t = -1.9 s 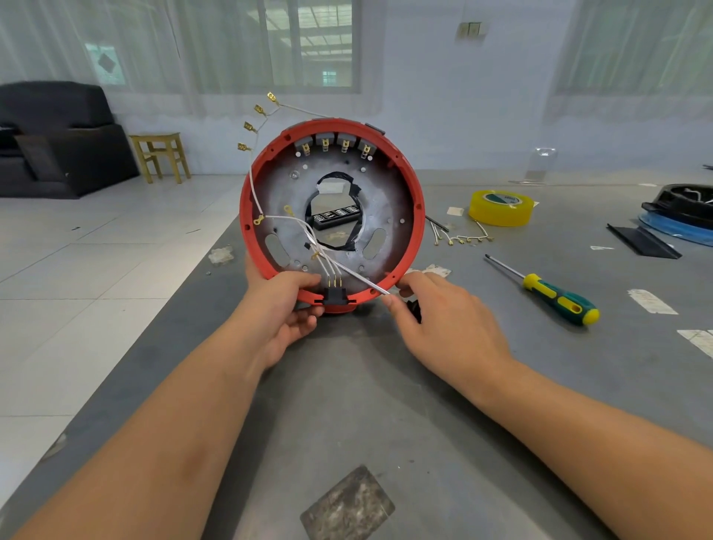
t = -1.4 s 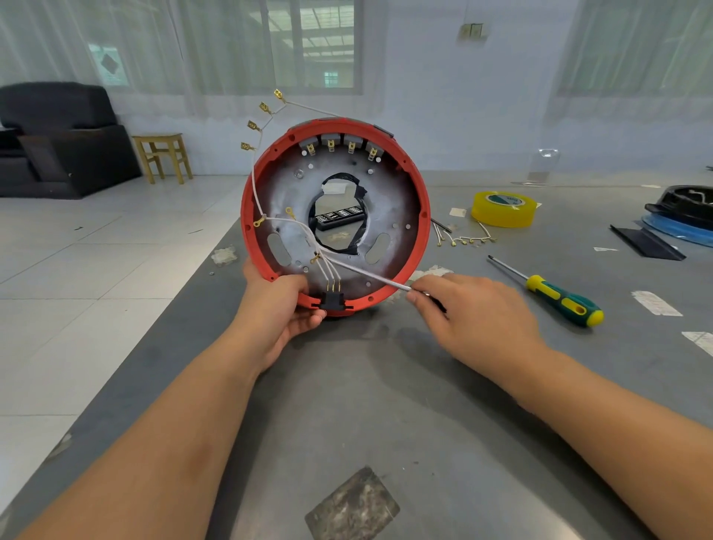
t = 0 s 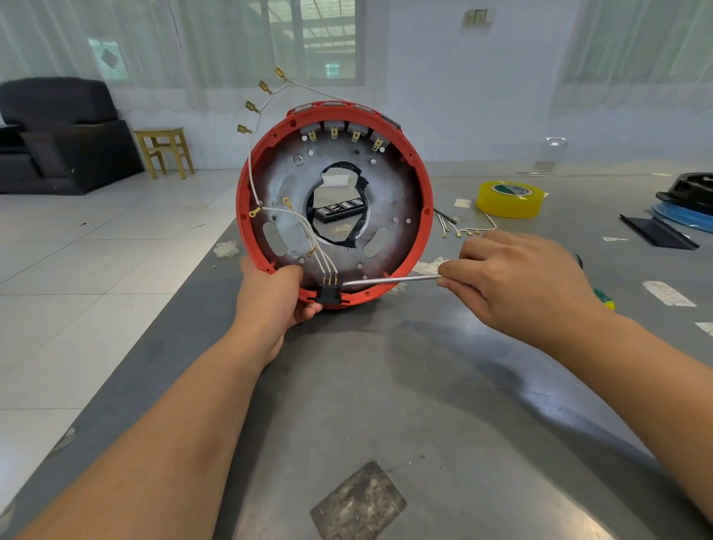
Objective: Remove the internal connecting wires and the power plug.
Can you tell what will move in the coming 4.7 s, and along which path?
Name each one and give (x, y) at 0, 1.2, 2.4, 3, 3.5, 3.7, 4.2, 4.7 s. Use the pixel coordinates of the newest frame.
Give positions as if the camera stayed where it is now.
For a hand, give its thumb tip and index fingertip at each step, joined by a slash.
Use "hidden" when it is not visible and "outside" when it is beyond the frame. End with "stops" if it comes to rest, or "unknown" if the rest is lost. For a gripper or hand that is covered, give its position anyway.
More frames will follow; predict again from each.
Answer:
round red and black appliance housing: (334, 205) (317, 203) (331, 208) (335, 208) (336, 194) (338, 194) (391, 224) (347, 253)
teal and black screwdriver: (451, 276) (431, 295) (508, 261) (495, 299) (596, 332) stops
long white wire harness with brass terminals: (250, 173) (216, 238) (253, 287) (254, 291) (252, 290) (249, 291) (231, 239) (385, 55)
short white wire with ring terminal: (311, 235) (297, 234) (309, 239) (311, 239) hidden hidden hidden (310, 242)
left hand: (293, 276)/(285, 259) (284, 280)/(278, 264) (301, 271)/(288, 260) (304, 268)/(287, 261) (311, 267)/(295, 263) (308, 268)/(291, 262) (318, 235)/(275, 225) (286, 244)/(290, 258)
right hand: (445, 274)/(456, 278) (418, 292)/(422, 295) (508, 263)/(507, 261) (481, 291)/(485, 292) (302, 234)/(293, 225) (282, 243)/(285, 244) (283, 160)/(280, 167) (402, 143)/(395, 148)

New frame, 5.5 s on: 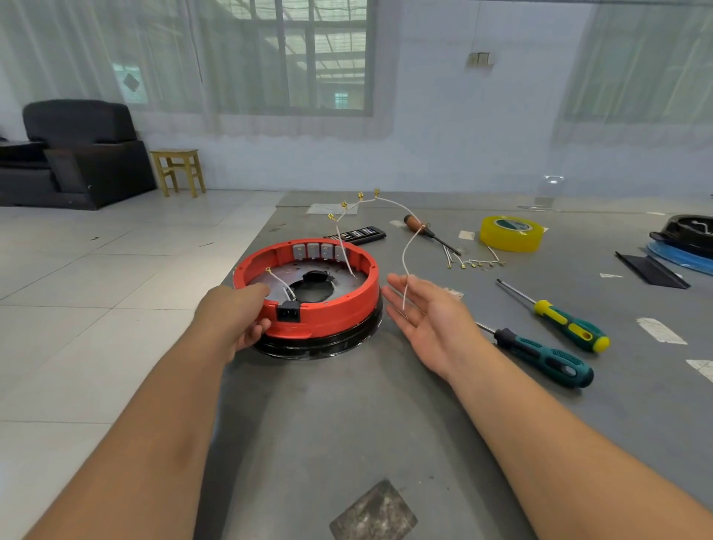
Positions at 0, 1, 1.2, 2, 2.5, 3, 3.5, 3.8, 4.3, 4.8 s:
long white wire harness with brass terminals: (401, 208) (467, 327) (459, 323) (440, 296) (436, 331) (438, 346) (442, 339) (441, 337) (447, 251) (438, 277)
left hand: (263, 292)/(260, 305) (440, 285)/(436, 308) (466, 297)/(460, 320) (434, 311)/(451, 333) (437, 338)/(443, 360) (430, 353)/(430, 360) (439, 347)/(437, 348) (442, 343)/(435, 349) (425, 294)/(410, 245) (411, 282)/(413, 281)
right hand: (403, 283)/(397, 279) (445, 265)/(436, 247) (438, 269)/(438, 248) (438, 281)/(443, 289) (435, 305)/(434, 313) (440, 323)/(448, 338) (441, 324)/(443, 335) (444, 316)/(445, 325) (488, 254)/(482, 258) (473, 245)/(476, 240)

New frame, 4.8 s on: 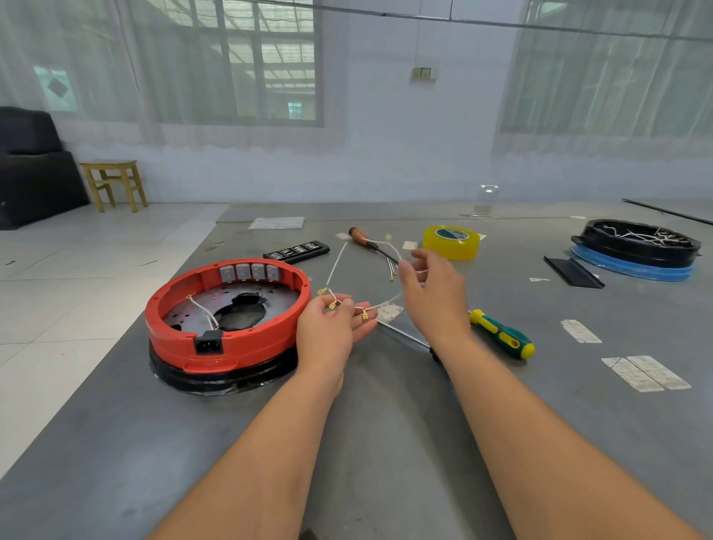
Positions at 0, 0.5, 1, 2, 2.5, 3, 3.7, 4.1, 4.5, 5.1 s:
long white wire harness with brass terminals: (373, 295) (369, 290) (377, 294) (381, 303) (372, 300) (408, 260) (419, 267) stops
left hand: (346, 302)/(349, 300) (353, 294)/(355, 295) (366, 297)/(373, 297) (360, 296)/(373, 315) (360, 299)/(358, 305) (375, 303)/(379, 305) (397, 327)/(393, 319) (395, 328)/(394, 319) (365, 326)/(381, 309) (295, 346)/(283, 305)
right hand: (405, 261)/(410, 254) (382, 279)/(385, 281) (389, 278)/(383, 289) (385, 294)/(383, 299) (386, 281)/(384, 291) (426, 273)/(426, 272) (447, 269)/(449, 268) (430, 261)/(437, 265) (410, 321)/(407, 319) (412, 324)/(403, 320)

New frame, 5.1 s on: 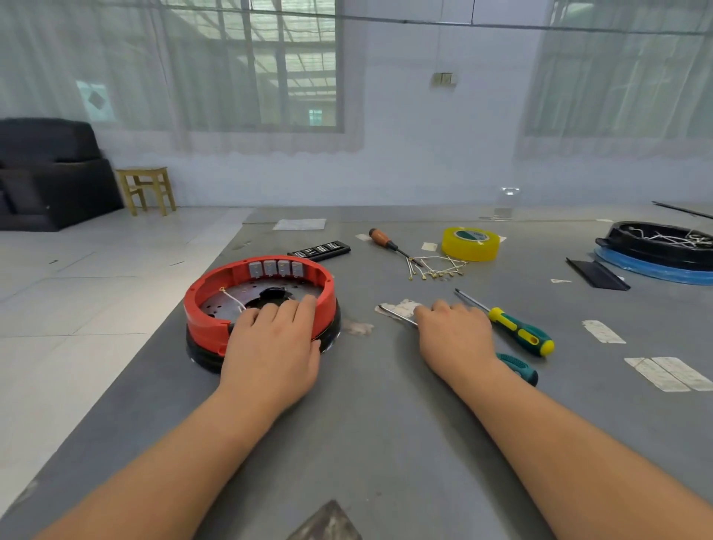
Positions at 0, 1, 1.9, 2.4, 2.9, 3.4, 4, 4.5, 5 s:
round red and black appliance housing: (262, 307) (290, 274) (321, 257) (303, 256) (295, 254) (263, 250) (292, 253) (308, 252) (319, 256)
teal and black screwdriver: (510, 365) (510, 365) (510, 365) (510, 365) (458, 345) (416, 351) (408, 317) (413, 313) (415, 314)
short white wire with ring terminal: (235, 299) (264, 274) (294, 273) (280, 279) (276, 281) (250, 277) (274, 279) (287, 279) (290, 283)
left hand: (319, 335)/(308, 297) (326, 344)/(318, 315) (293, 316)/(305, 319) (289, 327)/(291, 318) (283, 326)/(270, 305) (264, 318)/(258, 305) (280, 325)/(264, 304) (287, 328)/(260, 294) (292, 335)/(276, 301)
right hand: (431, 319)/(422, 316) (337, 296)/(358, 295) (379, 289)/(384, 270) (364, 292)/(366, 269) (435, 334)/(452, 339) (409, 349)/(408, 350) (412, 323)/(396, 308) (422, 318)/(399, 305) (418, 320)/(401, 308)

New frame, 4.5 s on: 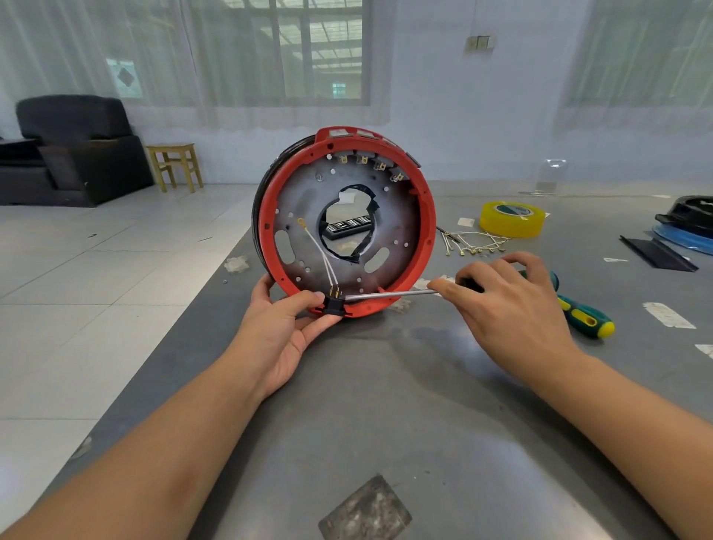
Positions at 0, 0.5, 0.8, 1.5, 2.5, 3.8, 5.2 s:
round red and black appliance housing: (344, 223) (356, 226) (356, 226) (330, 222) (329, 222) (341, 222) (327, 221)
teal and black screwdriver: (457, 288) (459, 290) (456, 297) (440, 311) (439, 313) (446, 304) (440, 312)
short white wire with ring terminal: (322, 251) (325, 255) (325, 256) (308, 252) (308, 250) (314, 251) (294, 284)
left hand: (324, 300)/(295, 265) (330, 307)/(312, 272) (330, 311)/(317, 276) (319, 306)/(307, 284) (319, 305)/(307, 284) (324, 306)/(317, 281) (319, 302)/(307, 282)
right hand: (467, 293)/(442, 279) (462, 296)/(444, 283) (459, 300)/(443, 290) (438, 314)/(425, 304) (436, 314)/(422, 305) (447, 306)/(433, 296) (437, 312)/(423, 304)

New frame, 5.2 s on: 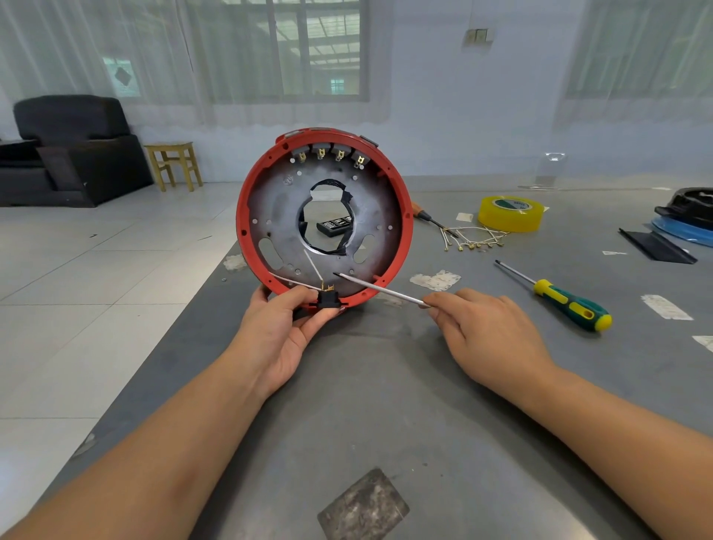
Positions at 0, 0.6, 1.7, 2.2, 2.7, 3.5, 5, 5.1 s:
round red and black appliance housing: (324, 218) (316, 218) (341, 219) (326, 219) (310, 214) stops
teal and black screwdriver: (437, 307) (497, 287) (498, 299) (498, 299) (498, 299) (498, 299) (490, 298) (484, 304)
short white wire with ring terminal: (292, 281) (291, 280) (315, 279) (349, 268) (456, 226) (440, 233) stops
left hand: (317, 298)/(305, 279) (316, 291)/(300, 276) (323, 285)/(312, 271) (318, 281)/(306, 275) (310, 266)/(298, 264) (308, 268)/(302, 263) (310, 294)/(306, 288) (309, 293)/(305, 289)
right hand: (434, 307)/(420, 299) (495, 278)/(504, 290) (349, 283)/(350, 282) (382, 277)/(380, 275) (462, 231)/(460, 242) (442, 242)/(449, 239) (471, 296)/(485, 296) (468, 295)/(479, 297)

